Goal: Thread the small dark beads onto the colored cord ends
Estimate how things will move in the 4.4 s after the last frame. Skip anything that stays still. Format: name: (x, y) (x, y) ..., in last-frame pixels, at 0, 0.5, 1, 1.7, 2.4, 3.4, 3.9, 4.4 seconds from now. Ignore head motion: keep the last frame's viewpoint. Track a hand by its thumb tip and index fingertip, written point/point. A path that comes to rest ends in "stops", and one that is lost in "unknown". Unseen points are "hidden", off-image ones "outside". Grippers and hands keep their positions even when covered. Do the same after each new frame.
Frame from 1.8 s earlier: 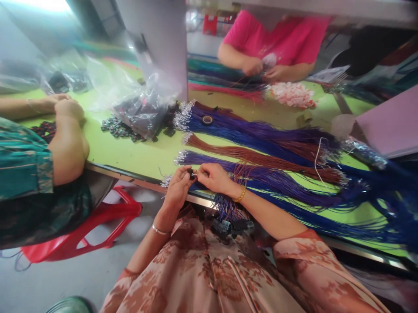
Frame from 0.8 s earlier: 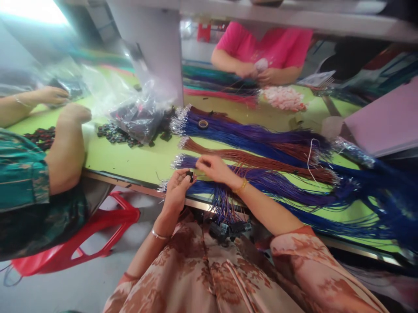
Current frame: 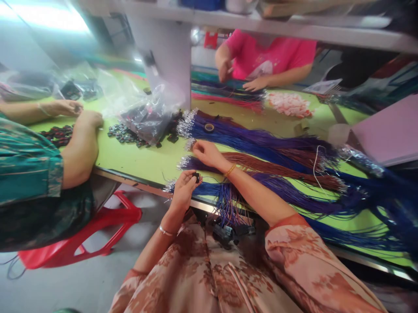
small black connector housing: hidden hidden hidden hidden hidden (173, 168) (190, 180) (191, 182)
brown metal-tipped cord: (195, 146) (204, 175) (204, 177) (206, 180) hidden hidden hidden hidden
left hand: (198, 177)/(194, 173) (196, 177)/(194, 172) (197, 177)/(195, 172) (203, 186)/(203, 179) (180, 146)/(184, 141) (171, 170)/(171, 164) (191, 177)/(191, 174) (192, 177)/(191, 176)
right hand: (196, 151)/(195, 153) (204, 175)/(205, 179) (204, 177)/(207, 181) (207, 175)/(208, 179) (197, 181)/(198, 183) (202, 180)/(202, 182) (202, 183)/(202, 184) (200, 186)/(201, 186)

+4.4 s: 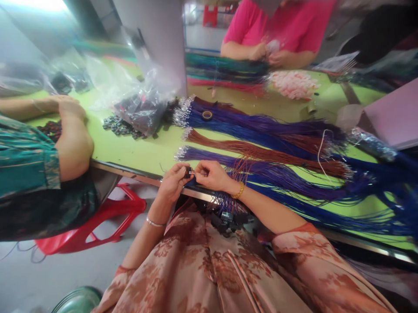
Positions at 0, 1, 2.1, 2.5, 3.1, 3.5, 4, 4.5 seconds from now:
small black connector housing: (188, 172) (191, 176) (193, 169) (194, 168) (194, 168) (196, 169) (197, 169) (196, 165)
purple metal-tipped cord: hidden hidden (185, 152) (200, 167) (201, 168) (201, 170) (202, 169) hidden
left hand: (188, 168)/(187, 166) (191, 171)/(188, 172) (194, 169)/(192, 164) (194, 167)/(192, 162) (195, 168)/(193, 163) (197, 169)/(194, 164) (198, 169)/(194, 164) (198, 164)/(195, 160)
right hand: (197, 176)/(198, 177) (198, 178)/(197, 179) (187, 153)/(187, 156) (201, 166)/(203, 170) (200, 168)/(204, 174) (200, 171)/(202, 174) (201, 172)/(201, 174) (204, 143)/(205, 144)

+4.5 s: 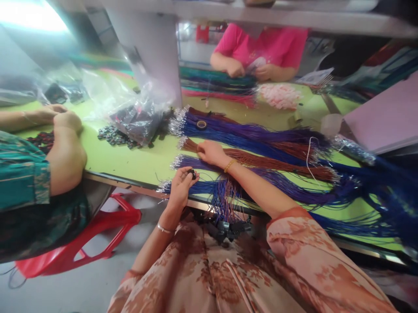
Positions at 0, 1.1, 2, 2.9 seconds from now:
brown metal-tipped cord: hidden (189, 144) (200, 174) (198, 175)
right hand: (200, 152)/(200, 153) (191, 146)/(191, 149) (201, 175)/(202, 176) (199, 175)/(200, 178)

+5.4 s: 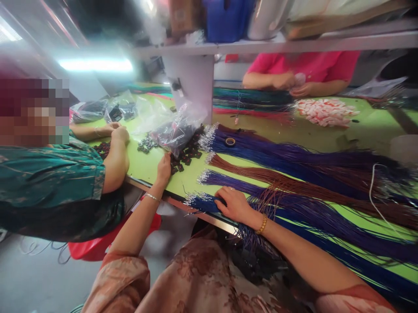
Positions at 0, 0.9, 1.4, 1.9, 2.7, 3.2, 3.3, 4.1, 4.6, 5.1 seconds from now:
small black connector housing: hidden (170, 171) (198, 193) (209, 199) (212, 205) (213, 196) stops
blue metal-tipped cord: hidden (219, 195) (213, 196) (216, 201) (216, 206) hidden hidden hidden hidden hidden
purple metal-tipped cord: hidden hidden hidden hidden hidden hidden hidden (218, 186) (219, 195) (218, 196)
left hand: (167, 153)/(173, 154) (173, 176)/(171, 170) (197, 194)/(197, 186) (209, 200)/(209, 191) (213, 203)/(209, 197) (214, 196)/(212, 190) (214, 196)/(212, 190) (212, 195)/(210, 189) (212, 194)/(211, 188) (215, 196)/(212, 190)
right hand: (217, 200)/(218, 199) (221, 196)/(222, 198) (215, 198)/(216, 200) (217, 202)/(221, 206) (216, 203)/(217, 207) (233, 174)/(233, 175) (233, 174)/(233, 174) (218, 188)/(219, 191) (220, 198)/(220, 199) (219, 199)/(219, 202)

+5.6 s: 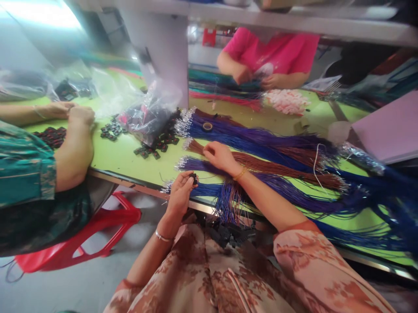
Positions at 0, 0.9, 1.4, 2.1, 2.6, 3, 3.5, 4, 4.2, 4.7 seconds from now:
small black connector housing: (194, 178) (194, 180) (193, 179) (196, 180) (197, 194) hidden hidden hidden hidden hidden
small black connector housing: hidden hidden hidden hidden hidden hidden (145, 155) (136, 169) (167, 177) (184, 181)
brown metal-tipped cord: hidden (191, 146) (200, 177) (201, 179) hidden hidden hidden hidden hidden hidden
left hand: (194, 178)/(192, 174) (193, 179)/(192, 175) (193, 179)/(191, 174) (198, 182)/(195, 176) (207, 196)/(209, 189) (238, 241)/(246, 231) (147, 157)/(147, 154) (148, 166)/(144, 166) (165, 171)/(167, 168) (184, 178)/(187, 174)
right hand: (204, 155)/(204, 157) (194, 148)/(194, 151) (201, 178)/(203, 181) (201, 180)/(202, 182) (206, 174)/(204, 178) (195, 184)/(196, 185) (196, 180)/(196, 182) (191, 179)/(191, 180) (192, 182)/(192, 183) (194, 186)/(195, 188)

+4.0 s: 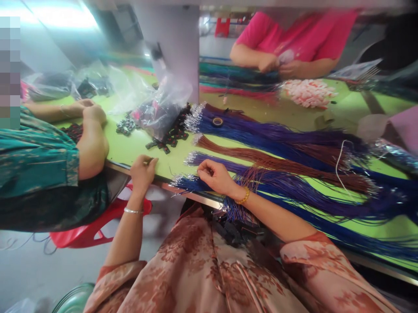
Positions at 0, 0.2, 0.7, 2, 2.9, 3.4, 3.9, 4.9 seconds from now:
small black connector housing: (148, 162) (177, 170) (193, 175) (196, 177) (200, 175) (202, 174) (203, 174) (197, 172)
purple metal-tipped cord: hidden hidden hidden hidden (211, 161) (208, 173) (208, 175) hidden
left hand: (158, 159)/(155, 159) (174, 164)/(176, 162) (193, 172)/(196, 168) (198, 173)/(197, 171) (201, 172)/(200, 169) (202, 171)/(201, 168) (204, 172)/(201, 169) (197, 168)/(194, 166)
right hand: (199, 173)/(200, 174) (200, 176)/(200, 177) (202, 180)/(203, 182) (216, 156)/(217, 157) (213, 164)/(213, 167) (209, 175)/(212, 178) (210, 176)/(211, 179) (220, 166)/(220, 168)

